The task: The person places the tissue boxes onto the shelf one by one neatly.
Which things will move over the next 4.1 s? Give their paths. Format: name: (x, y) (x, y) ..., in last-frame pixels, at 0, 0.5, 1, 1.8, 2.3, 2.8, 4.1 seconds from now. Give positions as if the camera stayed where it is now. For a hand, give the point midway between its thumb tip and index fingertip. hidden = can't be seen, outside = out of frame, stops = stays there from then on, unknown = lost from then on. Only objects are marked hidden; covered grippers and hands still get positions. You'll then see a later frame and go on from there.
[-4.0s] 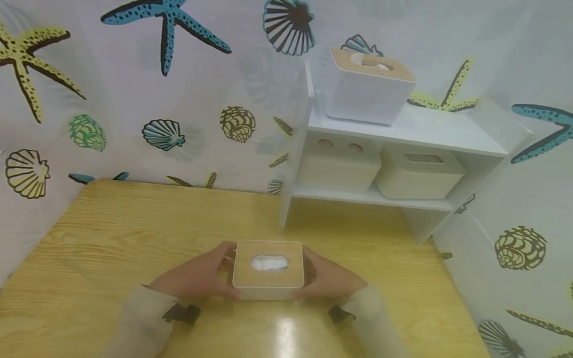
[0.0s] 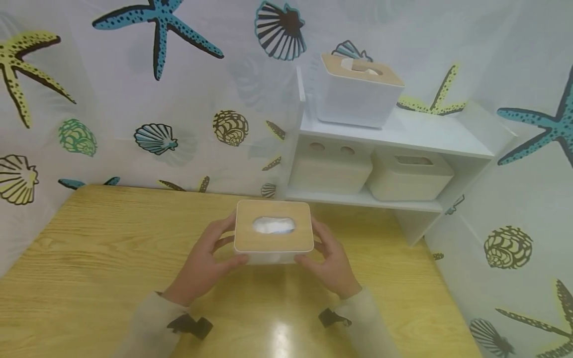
white tissue box with wooden lid: (274, 232) (278, 228) (294, 216) (339, 192) (376, 178) (428, 152) (456, 121)
left hand: (232, 229) (236, 225) (250, 213) (290, 193) (317, 183) (360, 158) (387, 137)
right hand: (284, 230) (290, 228) (301, 221) (340, 205) (368, 192) (411, 172) (446, 139)

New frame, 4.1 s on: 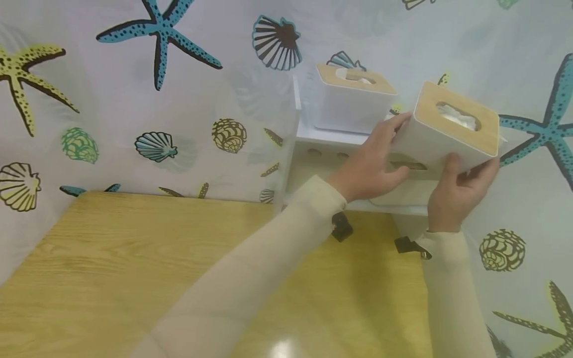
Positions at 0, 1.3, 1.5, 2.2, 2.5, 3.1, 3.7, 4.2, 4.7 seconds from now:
white tissue box with wooden lid: (446, 129) (446, 128) (447, 129) (443, 124) (438, 119) (435, 117) stops
left hand: (381, 144) (377, 160) (374, 163) (372, 164) (371, 164) (370, 166) (321, 227) (220, 219) (170, 211)
right hand: (438, 146) (427, 159) (412, 167) (412, 167) (409, 163) (405, 161) (362, 201) (333, 224) (318, 228)

